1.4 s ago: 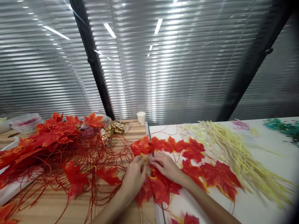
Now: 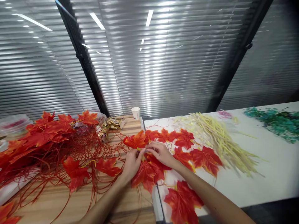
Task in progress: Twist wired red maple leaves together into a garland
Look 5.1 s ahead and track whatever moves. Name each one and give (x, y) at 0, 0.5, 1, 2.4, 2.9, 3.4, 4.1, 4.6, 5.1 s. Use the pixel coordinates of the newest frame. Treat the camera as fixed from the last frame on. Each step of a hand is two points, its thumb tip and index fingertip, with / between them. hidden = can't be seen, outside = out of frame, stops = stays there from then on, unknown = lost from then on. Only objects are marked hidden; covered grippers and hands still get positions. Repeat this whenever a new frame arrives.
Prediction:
red maple leaf garland: (171, 159) (169, 161) (172, 160) (172, 163) (172, 162) (172, 160) (175, 157) (179, 150) (182, 154)
right hand: (149, 149)/(146, 150) (153, 143)/(150, 142) (146, 156)/(146, 151) (148, 150)/(148, 156) (149, 152)/(146, 151) (156, 153)/(155, 151) unknown

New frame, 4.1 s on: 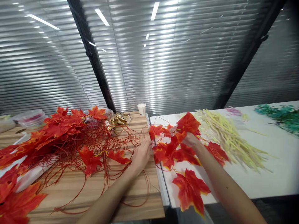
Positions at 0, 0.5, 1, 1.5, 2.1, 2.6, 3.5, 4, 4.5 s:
red maple leaf garland: (180, 152) (183, 146) (187, 149) (184, 154) (180, 156) stops
left hand: (151, 146)/(154, 144) (150, 146)/(154, 145) (149, 144)/(151, 145) (149, 145)/(154, 141) (152, 150)/(159, 144) (154, 152)/(162, 146) (160, 159)/(170, 156) (158, 156)/(164, 152) (154, 149)/(156, 148)

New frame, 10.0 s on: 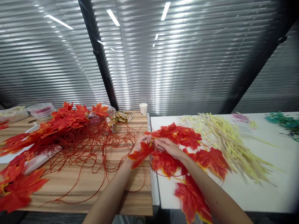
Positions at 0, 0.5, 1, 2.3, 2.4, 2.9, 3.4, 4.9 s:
red maple leaf sprig with yellow stem: (149, 146) (149, 145) (150, 145) (154, 143) (153, 143) (152, 144) (154, 143) (154, 143)

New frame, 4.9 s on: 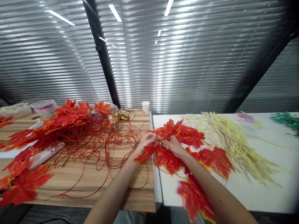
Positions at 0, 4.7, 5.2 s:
red maple leaf sprig with yellow stem: (157, 141) (165, 140) (164, 139)
right hand: (159, 139)/(160, 143) (166, 140)/(159, 139) (162, 138)/(160, 135)

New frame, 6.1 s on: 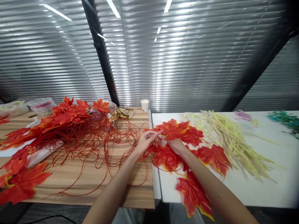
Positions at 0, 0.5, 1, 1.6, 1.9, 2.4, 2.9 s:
red maple leaf sprig with yellow stem: (164, 137) (161, 137) (161, 136) (164, 137) (168, 136) (175, 131) (179, 129)
left hand: (158, 134)/(158, 135) (157, 133)/(157, 135) (157, 133)/(157, 135) (156, 133)/(157, 135) (154, 131)/(156, 133) (152, 132)/(153, 130) (166, 145)/(168, 143)
right hand: (160, 137)/(158, 133) (160, 136)/(159, 134) (160, 136)/(159, 135) (160, 137)/(157, 136) (162, 134)/(161, 133) (172, 128)/(173, 128) (180, 123)/(180, 126)

